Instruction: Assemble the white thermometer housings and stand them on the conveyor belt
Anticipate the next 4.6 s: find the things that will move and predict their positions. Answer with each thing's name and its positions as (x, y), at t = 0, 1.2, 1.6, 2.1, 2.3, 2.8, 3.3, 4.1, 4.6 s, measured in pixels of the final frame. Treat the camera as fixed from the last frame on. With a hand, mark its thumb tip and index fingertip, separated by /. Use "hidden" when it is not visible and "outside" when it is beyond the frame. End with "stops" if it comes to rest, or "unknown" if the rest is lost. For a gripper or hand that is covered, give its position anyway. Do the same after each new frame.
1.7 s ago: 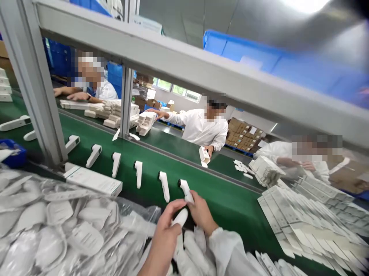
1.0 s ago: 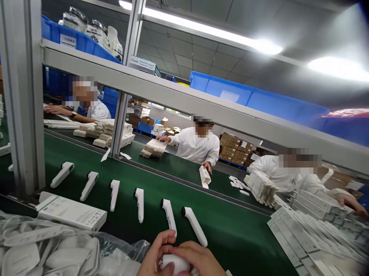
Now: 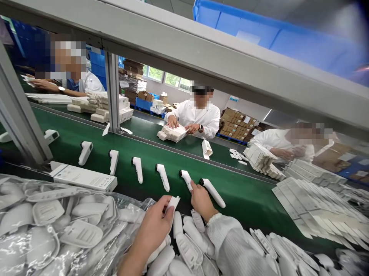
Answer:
white plastic battery cover: hidden (172, 213) (176, 200) hidden hidden hidden hidden hidden hidden
white plastic battery cover: hidden hidden hidden (178, 222) (170, 210) (174, 188) (171, 189) hidden hidden
left hand: (172, 206)/(176, 205) (166, 221)/(173, 218) (175, 207)/(176, 202) (179, 232)/(178, 217) (175, 210)/(175, 211) (172, 196)/(166, 198) (190, 249)/(195, 233) (175, 201)/(171, 200) (176, 201)/(174, 206)
right hand: (194, 192)/(191, 182) (185, 188)/(185, 178) (177, 202)/(175, 194) (177, 187)/(176, 178) (178, 186)/(179, 177) (184, 183)/(181, 183) (176, 188)/(174, 186) (191, 195)/(188, 182) (199, 198)/(193, 186)

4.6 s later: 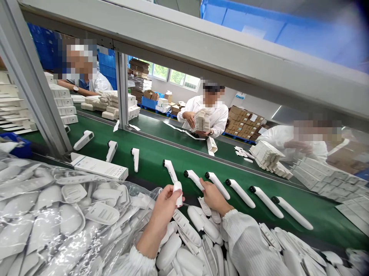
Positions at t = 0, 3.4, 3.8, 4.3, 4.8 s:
white plastic battery cover: hidden (231, 200) (204, 187) hidden hidden
white plastic battery cover: hidden hidden hidden (196, 215) (193, 192)
left hand: (183, 189)/(181, 194) (203, 227)/(207, 218) (199, 226)/(204, 225) (199, 218)/(197, 214) (191, 192)/(195, 201)
right hand: (204, 190)/(198, 179) (232, 205)/(226, 197) (205, 190)/(200, 184) (208, 185)/(207, 178) (199, 192)/(196, 188)

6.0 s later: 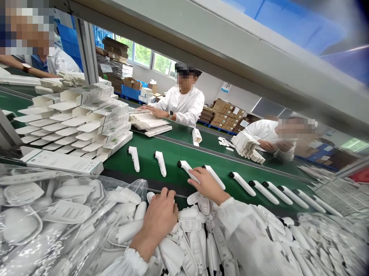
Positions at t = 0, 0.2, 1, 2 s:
white plastic battery cover: hidden hidden (177, 200) (192, 194)
left hand: (173, 202)/(175, 197) (174, 195)/(175, 197) (173, 198)/(175, 200) (190, 190)/(187, 193)
right hand: (190, 180)/(187, 171) (193, 199)/(187, 199) (183, 174)/(180, 166) (215, 176)/(216, 169)

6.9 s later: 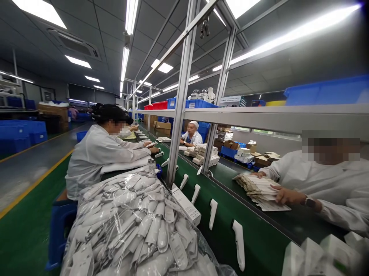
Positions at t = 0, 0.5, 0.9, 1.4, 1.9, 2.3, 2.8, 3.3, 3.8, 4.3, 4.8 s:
white thermometer with black sensor head: (239, 244) (239, 244) (239, 244) (268, 259) (289, 255) outside outside outside outside outside hidden

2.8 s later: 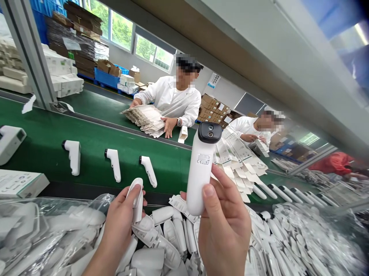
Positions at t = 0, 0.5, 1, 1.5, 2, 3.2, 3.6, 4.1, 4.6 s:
white thermometer with black sensor head: (201, 168) (206, 167) (208, 162) (197, 169) (304, 198) stops
white plastic battery cover: (136, 199) (136, 199) (136, 200) (151, 206) (161, 221) hidden hidden hidden hidden
white plastic battery cover: hidden hidden hidden hidden hidden hidden (180, 203) (183, 184) hidden
left hand: (143, 184)/(143, 189) (143, 185)/(143, 188) (145, 185)/(144, 189) (159, 188)/(161, 205) (170, 202)/(173, 210) (185, 216)/(191, 195) (183, 203)/(187, 202) (180, 189)/(176, 189) (187, 225)/(196, 202)
right hand: (208, 188)/(212, 168) (213, 186)/(216, 167) (216, 176)/(218, 162) (197, 176)/(197, 168) (190, 197)/(184, 194) (189, 180)/(187, 174) (191, 183)/(187, 174) (187, 184)/(184, 178) (184, 183)/(179, 172)

